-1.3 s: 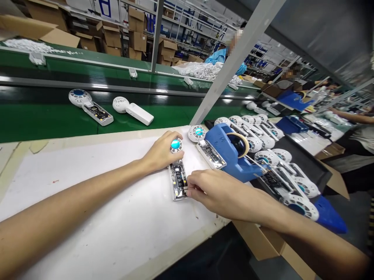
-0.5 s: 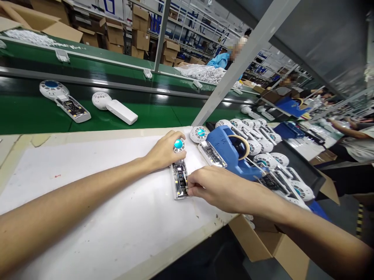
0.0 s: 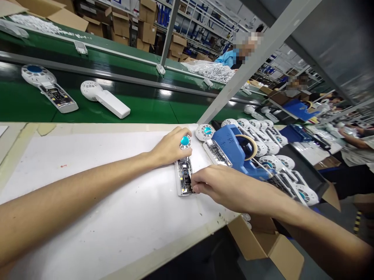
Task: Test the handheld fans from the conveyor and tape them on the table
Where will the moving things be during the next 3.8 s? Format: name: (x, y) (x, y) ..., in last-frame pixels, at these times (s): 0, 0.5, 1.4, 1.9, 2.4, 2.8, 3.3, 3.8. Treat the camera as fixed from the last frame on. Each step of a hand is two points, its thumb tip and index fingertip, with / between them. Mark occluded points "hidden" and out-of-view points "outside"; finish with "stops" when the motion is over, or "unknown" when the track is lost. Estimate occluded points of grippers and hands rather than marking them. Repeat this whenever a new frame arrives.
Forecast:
white handheld fan with blue hub: (185, 166) (185, 166) (185, 164) (181, 149) stops
white handheld fan with blue hub: (50, 88) (50, 88) (50, 88) (50, 88) outside hidden hidden hidden
white handheld fan with blue hub: (106, 99) (106, 99) (106, 99) (106, 99) outside outside hidden hidden
left hand: (189, 150)/(192, 139) (190, 149)/(192, 139) (190, 149)/(192, 137) (65, 90)/(60, 92) unknown
right hand: (196, 185)/(203, 195) (195, 185)/(204, 195) (211, 169)/(226, 179) (119, 98)/(124, 97) outside (59, 21)/(56, 26) unknown

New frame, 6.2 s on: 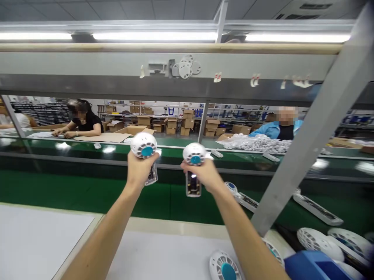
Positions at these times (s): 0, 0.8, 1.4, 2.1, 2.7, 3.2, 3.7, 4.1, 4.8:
white handheld fan with blue hub: (147, 157) (51, 193) stops
white handheld fan with blue hub: (193, 168) (215, 194) (161, 194) stops
white handheld fan with blue hub: (241, 198) (175, 199) (156, 153) (145, 144) (145, 143) (158, 153) (159, 153) (159, 153) (162, 155)
white handheld fan with blue hub: (314, 207) (314, 207) (314, 207) (240, 175) (147, 135) hidden hidden hidden hidden
left hand: (160, 151)/(151, 148) (185, 181)/(183, 177) (160, 154)/(160, 152) (142, 147)/(142, 138) (148, 151)/(146, 134) (172, 162)/(166, 139) (177, 163)/(169, 139) (173, 166)/(166, 138) (175, 160)/(167, 139)
right hand: (182, 165)/(185, 164) (197, 176)/(199, 174) (226, 169)/(230, 168) unknown

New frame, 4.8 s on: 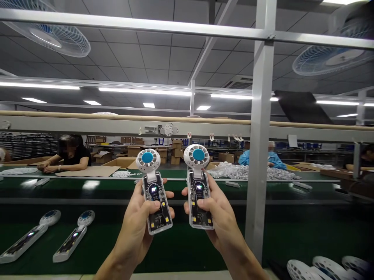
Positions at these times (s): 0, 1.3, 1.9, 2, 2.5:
white handheld fan with blue hub: (154, 191) (96, 226) (149, 223) (145, 225) hidden
white handheld fan with blue hub: (199, 187) hidden (182, 232) (180, 234) (166, 245)
left hand: (164, 197)/(158, 178) (124, 199)/(118, 205) (150, 222)/(148, 216) (147, 223)/(143, 211) (157, 200)/(159, 193)

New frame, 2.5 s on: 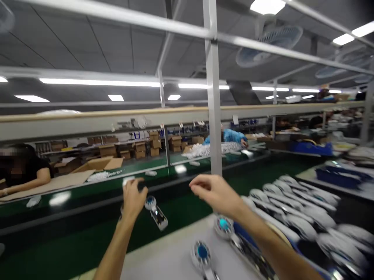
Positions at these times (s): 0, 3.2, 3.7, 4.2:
white handheld fan with blue hub: (204, 263) hidden outside outside
red marker pen: hidden (251, 248) (243, 236) (235, 226)
right hand: (193, 185)/(190, 188) (248, 243)/(243, 249) unknown

